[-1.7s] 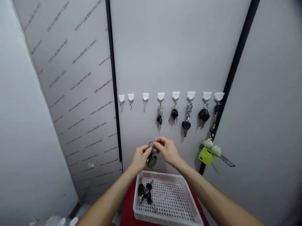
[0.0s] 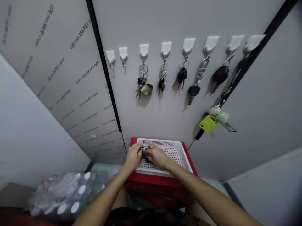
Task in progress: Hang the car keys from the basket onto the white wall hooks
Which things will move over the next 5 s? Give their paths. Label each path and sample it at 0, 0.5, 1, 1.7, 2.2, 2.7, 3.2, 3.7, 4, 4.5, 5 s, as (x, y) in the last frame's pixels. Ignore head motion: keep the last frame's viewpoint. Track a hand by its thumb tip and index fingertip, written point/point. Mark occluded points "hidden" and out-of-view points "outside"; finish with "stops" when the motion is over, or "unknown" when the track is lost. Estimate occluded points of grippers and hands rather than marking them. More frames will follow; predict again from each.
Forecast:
bunch of black-headed keys: (145, 156) (151, 155) (154, 162) (151, 148) (136, 89) (123, 74) stops
small black key set: (140, 153) (140, 153) (140, 153) (140, 153) (140, 153) (140, 153) (140, 153) (140, 154) (138, 141) (111, 80) (109, 75)
left hand: (141, 150)/(145, 148) (144, 151)/(146, 147) (147, 162)/(152, 155) (153, 152)/(155, 145) (137, 90)/(138, 92) (124, 66)/(122, 72) (132, 130)/(133, 128) (137, 151)/(141, 147) (140, 143)/(141, 137) (107, 78)/(109, 81) (107, 74)/(107, 74)
right hand: (148, 156)/(143, 153) (151, 146)/(153, 150) (155, 154)/(150, 155) (155, 146)/(152, 148) (139, 83)/(136, 83) (124, 68)/(121, 68) (139, 134)/(133, 131) (142, 154)/(140, 155) (139, 139)/(137, 141) (115, 74)/(108, 72) (110, 76)/(105, 70)

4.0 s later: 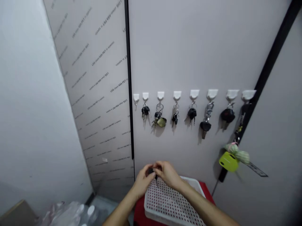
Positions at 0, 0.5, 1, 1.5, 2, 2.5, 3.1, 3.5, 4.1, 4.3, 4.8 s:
key bunch with olive-green fob: (159, 119) (159, 119) (159, 119) (159, 119) (159, 119) (160, 116) (159, 116) (155, 106) (173, 178) (167, 185) (169, 195)
bunch of black-headed keys: (145, 111) (145, 111) (145, 111) (145, 111) (145, 111) (146, 110) (142, 108) (140, 91) (137, 104) (133, 99) (146, 107)
small black key set: (152, 171) (136, 114) (134, 110) (136, 110) (136, 110) (136, 110) hidden hidden hidden (136, 104) (148, 112)
left hand: (155, 174)/(156, 167) (136, 114)/(136, 116) (134, 110)/(134, 110) (148, 139)/(141, 124) (173, 126)/(158, 103) (151, 116)/(141, 109) (141, 112)/(139, 109) (139, 94)/(136, 99) (135, 108)/(134, 113) (131, 102)/(131, 107) (140, 113)/(141, 118)
right hand: (155, 169)/(153, 172) (142, 112)/(137, 110) (136, 112)/(133, 107) (160, 138)/(160, 121) (175, 124)/(187, 99) (160, 119)/(161, 110) (159, 119)/(156, 116) (155, 99)/(150, 99) (174, 174)/(166, 173) (177, 184)/(169, 182) (186, 203)/(176, 200)

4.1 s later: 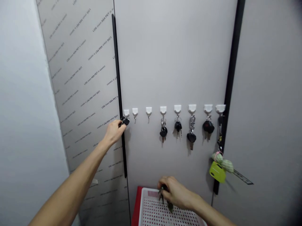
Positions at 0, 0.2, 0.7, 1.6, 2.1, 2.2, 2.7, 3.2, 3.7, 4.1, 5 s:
key bunch with olive-green fob: (165, 196) (160, 206) (164, 218) outside (180, 225) (180, 225) (179, 225) outside stops
bunch of black-headed keys: (125, 121) (121, 117) (130, 126) (164, 222) (163, 223) stops
small black key set: hidden (125, 120) (136, 128) (160, 205) (165, 209) stops
black keys with ring and small clasp: (163, 131) (163, 131) (163, 131) (163, 131) (163, 131) (163, 131) (163, 131) (163, 131) (163, 131) (164, 130) (165, 116)
black keys on a plain ring: (178, 127) (178, 127) (178, 127) (178, 127) (178, 127) (178, 127) (178, 127) (178, 127) (178, 127) (178, 126) (179, 116)
left hand: (124, 125)/(123, 129) (120, 119)/(121, 123) (128, 131)/(130, 135) outside/(164, 223) outside/(161, 224) outside/(161, 224) outside/(159, 222) (158, 191)/(159, 186) (164, 133)/(159, 128) (166, 133)/(163, 130) (166, 116)/(165, 119)
right hand: (165, 191)/(158, 192) (170, 203)/(162, 202) (181, 225)/(172, 222) outside outside outside outside (179, 188)/(175, 189) (180, 137)/(176, 131) (180, 136)/(177, 129) (182, 123)/(177, 119)

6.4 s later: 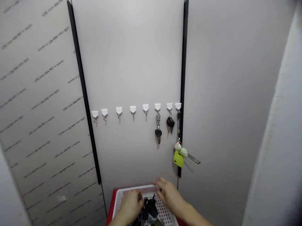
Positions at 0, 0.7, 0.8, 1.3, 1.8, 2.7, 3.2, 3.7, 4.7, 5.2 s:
black keys with silver carabiner: (159, 130) (161, 128) (164, 128) (161, 104) (160, 130) (156, 120) (152, 117) hidden hidden hidden
black car key fob with red mark: (170, 122) (170, 122) (172, 119) (170, 112) (160, 170) (153, 205) (154, 210) (156, 207) (156, 210) (156, 210)
lanyard keychain with lime-green tag: (179, 153) (179, 153) (179, 153) (179, 153) (179, 153) (179, 153) (179, 153) (179, 153) (180, 142) (161, 185)
left hand: (141, 200)/(142, 200) (162, 133)/(161, 131) (163, 130)/(163, 129) (158, 102)/(159, 102) (145, 147)/(145, 147) (160, 107)/(161, 110) (161, 107)/(159, 111) unknown
right hand: (160, 190)/(152, 188) (170, 124)/(167, 120) (171, 121)/(168, 117) (170, 113)/(166, 110) (163, 173)/(155, 170) (159, 207)/(150, 205) (157, 221)/(151, 216) (157, 225)/(152, 220) (182, 116)/(182, 119) (161, 152)/(163, 155)

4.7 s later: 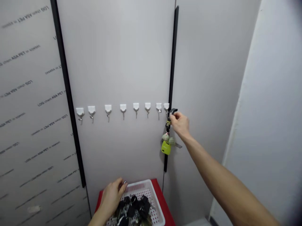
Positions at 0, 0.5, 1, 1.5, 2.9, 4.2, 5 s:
lanyard keychain with lime-green tag: (167, 140) (149, 181) (147, 188) (144, 200) (143, 195) (137, 199) (137, 199)
left hand: (126, 182)/(124, 191) (123, 198)/(123, 198) (122, 204)/(123, 204) (124, 171)/(125, 186) (131, 199)/(132, 200) (126, 191)/(128, 193) (83, 127)/(84, 128)
right hand: (170, 115)/(170, 118) (150, 149)/(152, 153) (139, 195)/(140, 198) (133, 178)/(135, 192) (146, 195)/(146, 192) (130, 193)/(127, 195) (87, 140)/(86, 130)

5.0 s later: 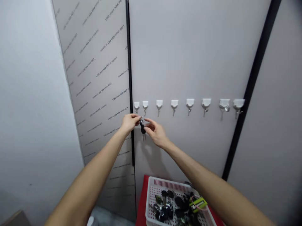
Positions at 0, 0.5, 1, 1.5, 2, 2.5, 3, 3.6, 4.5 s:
black keys with ring and small clasp: (143, 127) (136, 121) stops
black keys with silver carabiner: hidden hidden hidden hidden hidden (163, 208) (152, 152) (143, 125) (145, 125)
left hand: (142, 118)/(142, 119) (135, 112)/(135, 112) (138, 152)/(140, 148) (160, 209)/(160, 206) (155, 209)/(160, 211) (159, 197)/(161, 199) (156, 140)/(155, 138) (143, 114)/(143, 114) (169, 216)/(167, 205)
right hand: (145, 129)/(143, 121) (138, 124)/(135, 118) (156, 177)/(151, 174) (166, 202)/(160, 199) (163, 217)/(159, 210) (166, 205)/(162, 206) (155, 145)/(152, 148) unknown

